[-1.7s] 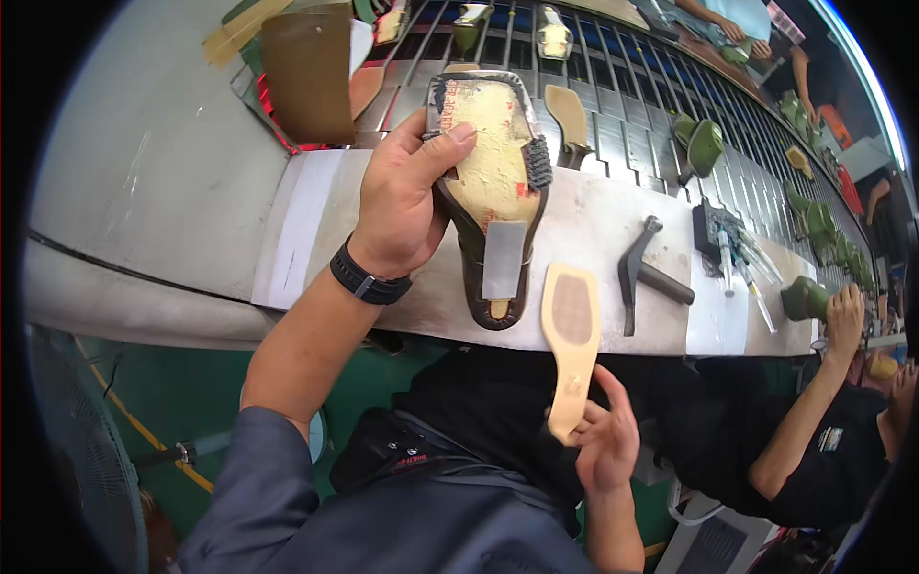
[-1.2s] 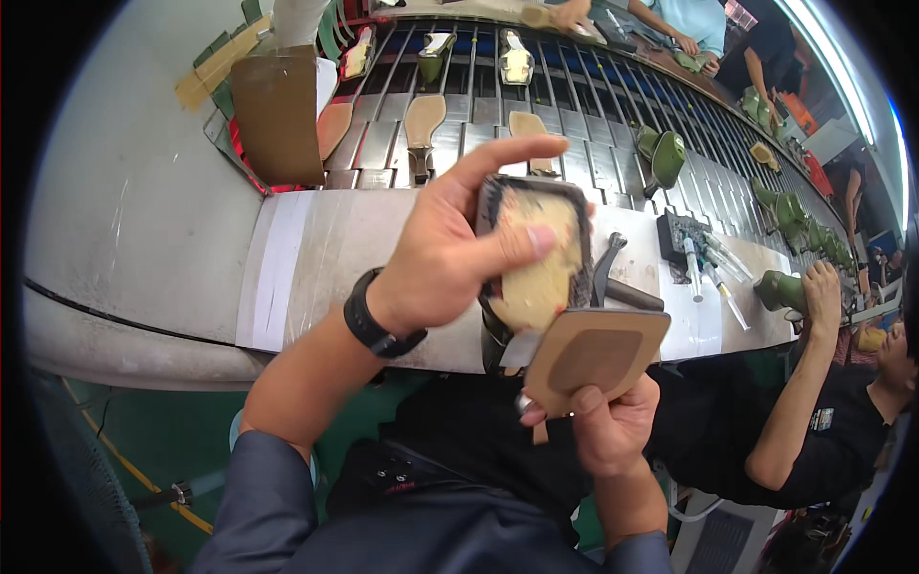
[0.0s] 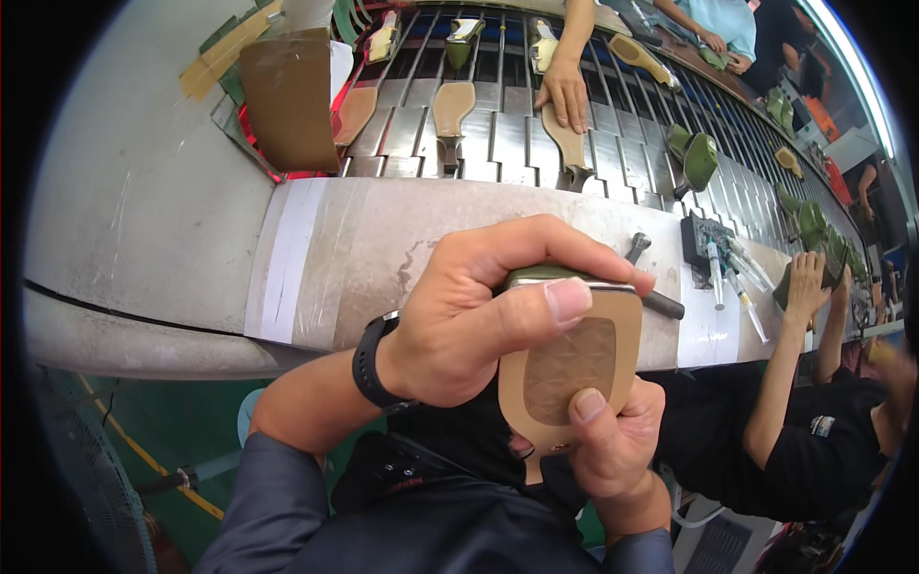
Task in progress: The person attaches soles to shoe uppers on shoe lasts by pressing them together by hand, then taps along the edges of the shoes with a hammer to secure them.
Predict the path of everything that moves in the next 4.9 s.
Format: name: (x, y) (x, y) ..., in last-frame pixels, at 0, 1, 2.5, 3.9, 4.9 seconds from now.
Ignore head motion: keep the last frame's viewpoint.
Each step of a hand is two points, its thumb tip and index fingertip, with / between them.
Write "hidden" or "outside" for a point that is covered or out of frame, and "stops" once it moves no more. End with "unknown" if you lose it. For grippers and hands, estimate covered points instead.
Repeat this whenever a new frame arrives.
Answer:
green lasted shoe with silver straps: (543, 278) (561, 308) (503, 336) (460, 308) (454, 313)
tan sole with heel: (567, 376) (640, 294) (455, 370) (482, 361) (480, 329)
left hand: (591, 287)/(611, 255) (622, 178)/(653, 168) (478, 332)/(457, 275) (480, 236)/(510, 245) (500, 197)/(515, 220)
right hand: (574, 385)/(534, 386) (666, 281)/(617, 279) (483, 401)/(500, 406) (502, 326)/(502, 288) (512, 266)/(497, 232)

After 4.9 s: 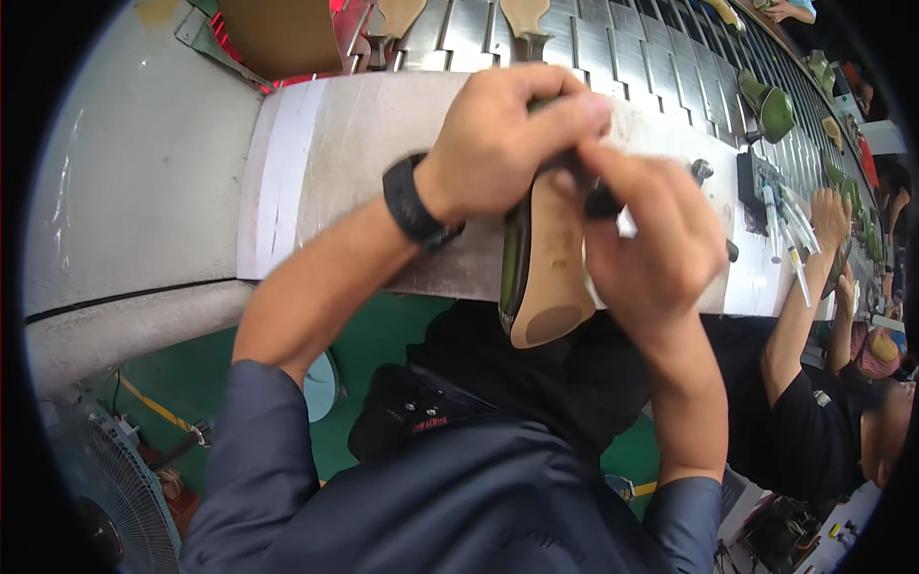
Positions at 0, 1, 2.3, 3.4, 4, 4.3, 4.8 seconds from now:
green lasted shoe with silver straps: (520, 237) (559, 234) (578, 214) (620, 223) (620, 215) (615, 226) (627, 228)
tan sole with heel: (554, 258) (596, 249) (562, 265) (644, 234) (657, 208) (631, 239) (635, 245)
dark cobbler's hammer: (704, 194) (704, 194) (704, 194) (685, 226) (720, 269) (739, 242) (747, 228)
left hand: (587, 95)/(593, 126) (609, 77)/(602, 110) (535, 262)/(531, 253) (623, 263)/(664, 155) (631, 250)/(647, 152) (597, 281)/(645, 158) (603, 277)/(647, 157)
right hand: (596, 182)/(591, 140) (577, 157)/(612, 187) (574, 257)/(598, 251) (695, 242)/(691, 198) (683, 274)/(686, 236) (689, 245)/(697, 209) (699, 224)/(698, 195)

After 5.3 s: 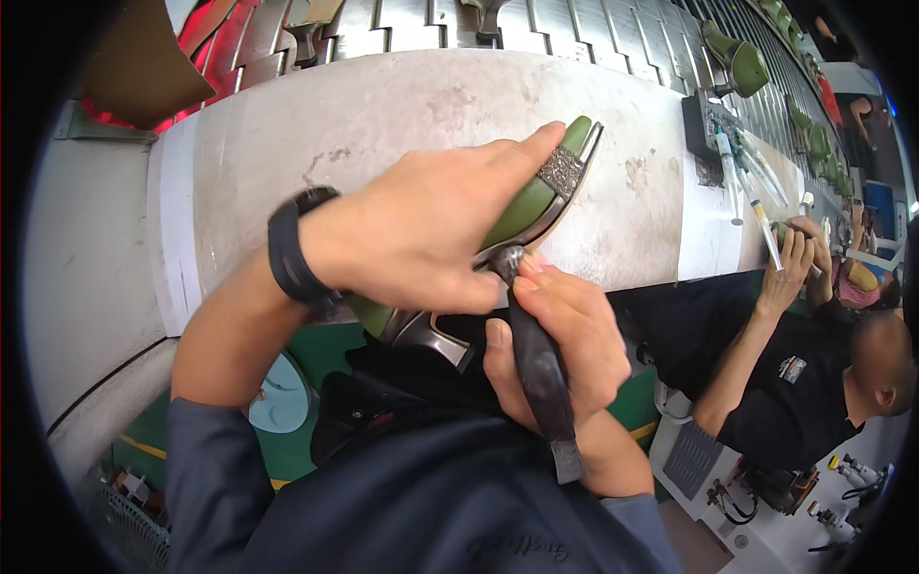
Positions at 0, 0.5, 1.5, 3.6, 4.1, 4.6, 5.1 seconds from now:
green lasted shoe with silver straps: (510, 222) (484, 219) (484, 209) (415, 222) (411, 219) (416, 224) (420, 222)
tan sole with heel: (524, 244) (509, 257) (502, 254) (477, 241) (476, 235) (478, 224) (487, 233)
dark cobbler's hammer: (537, 359) (533, 357) (542, 349) (566, 348) (604, 305) (578, 373) (600, 378)
left hand: (505, 256)/(562, 119) (517, 219)/(509, 171) (521, 209)/(508, 173) (488, 320)/(461, 261) (488, 320)/(458, 276) (466, 306)/(470, 279) (467, 311)/(474, 282)
right hand: (505, 311)/(530, 277) (488, 327)/(508, 288) (480, 327)/(494, 289) (552, 332)/(535, 303) (589, 309)/(566, 260) (528, 387)/(528, 327) (551, 386)/(559, 330)

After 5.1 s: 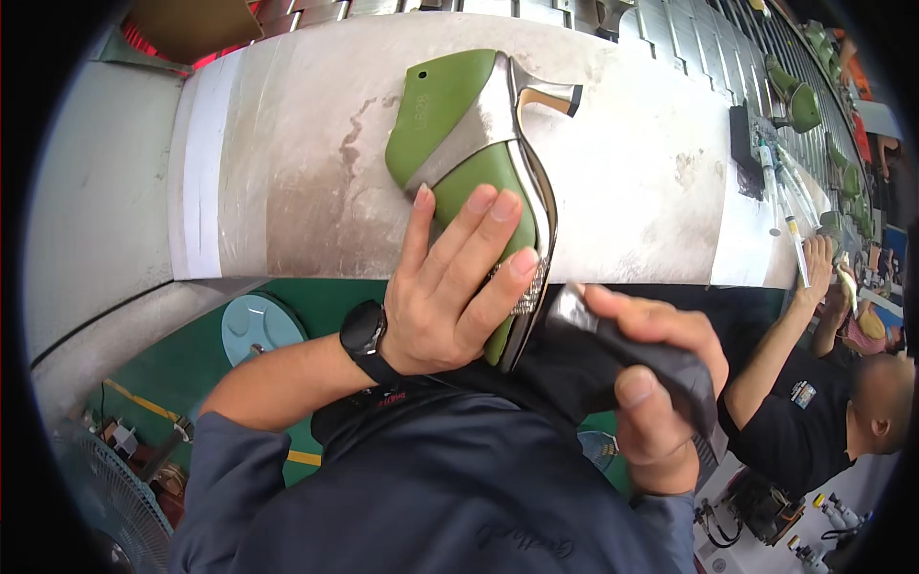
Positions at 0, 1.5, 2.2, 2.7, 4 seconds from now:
green lasted shoe with silver straps: (477, 179) (476, 183) (427, 83) (670, 88) (715, 34)
tan sole with heel: (547, 201) (543, 214) (390, 155) (608, 134) (671, 41)
dark cobbler's hammer: (653, 366) (706, 278) (628, 179) stops
tan sole with heel: (613, 11) (613, 11) (613, 11) (613, 11) (651, 1)
left hand: (511, 283)/(531, 250) (509, 287)/(529, 256) (209, 220)/(311, 97) outside/(541, 31) (595, 23)/(591, 14)
right hand: (599, 371)/(615, 311) (704, 260)/(682, 207) (657, 210)/(637, 158) (785, 193)/(715, 127) (675, 36)/(666, 51)

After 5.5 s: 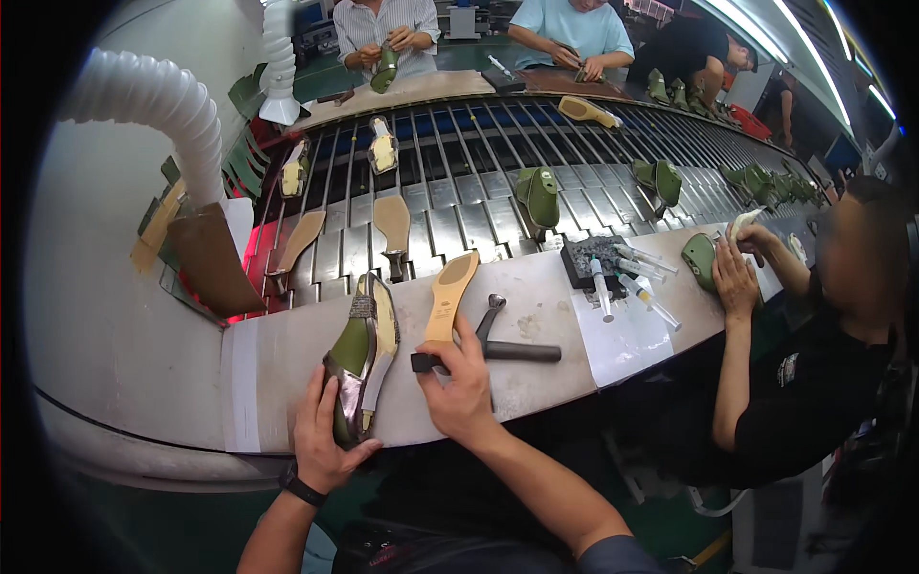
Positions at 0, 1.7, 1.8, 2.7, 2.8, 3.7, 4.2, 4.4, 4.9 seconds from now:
green lasted shoe with silver straps: (360, 359) (362, 355) (358, 357) (363, 336) (407, 320) (355, 314) (334, 342) (328, 354) (255, 362)
tan sole with heel: (447, 304) (475, 342) (475, 342) (460, 321) (462, 330) (446, 316) (479, 441) (490, 421) (347, 425)
left hand: (379, 439)/(333, 376) (385, 334)/(358, 300) (385, 334)/(359, 300) (335, 312)/(339, 265) (422, 335)/(390, 278) (358, 286)/(350, 255) (313, 314)/(316, 262) (310, 303)/(320, 257) (241, 351)/(323, 319)
right hand: (421, 360)/(426, 340) (443, 274)/(457, 228) (452, 291)/(461, 243) (478, 361)/(488, 348) (467, 361)/(481, 352) (460, 361)/(471, 346) (494, 458)/(486, 447) (483, 437)/(474, 429) (357, 438)/(344, 440)

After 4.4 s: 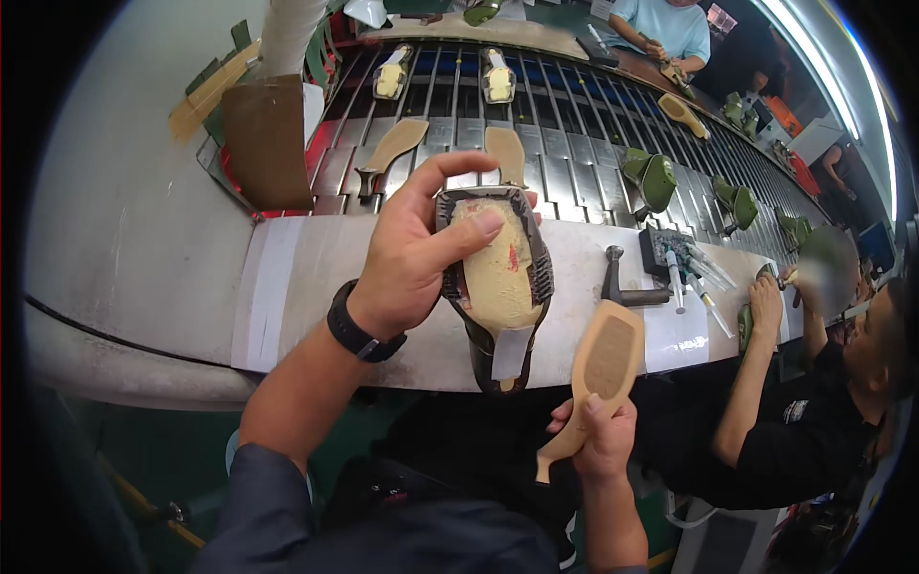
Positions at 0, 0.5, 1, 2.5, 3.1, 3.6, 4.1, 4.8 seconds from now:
green lasted shoe with silver straps: (497, 280) (468, 279) (452, 308) (471, 316) (456, 324) (370, 295) (398, 323) (515, 354)
tan sole with heel: (599, 380) (521, 370) (505, 366) (534, 316) (522, 303) (378, 377) (345, 330) (549, 320)
left hand: (490, 214)/(493, 164) (457, 257)/(537, 240) (513, 393)/(546, 274) (486, 191)/(545, 193) (495, 243)/(534, 186) (384, 272)/(390, 267) (371, 300)/(344, 246) (416, 259)/(452, 267)
right hand: (584, 395)/(569, 384) (526, 386)/(489, 386) (520, 399)/(482, 400) (582, 303)/(530, 307) (563, 303)/(525, 308) (423, 399)/(428, 403) (382, 388)/(403, 395) (626, 323)/(619, 304)

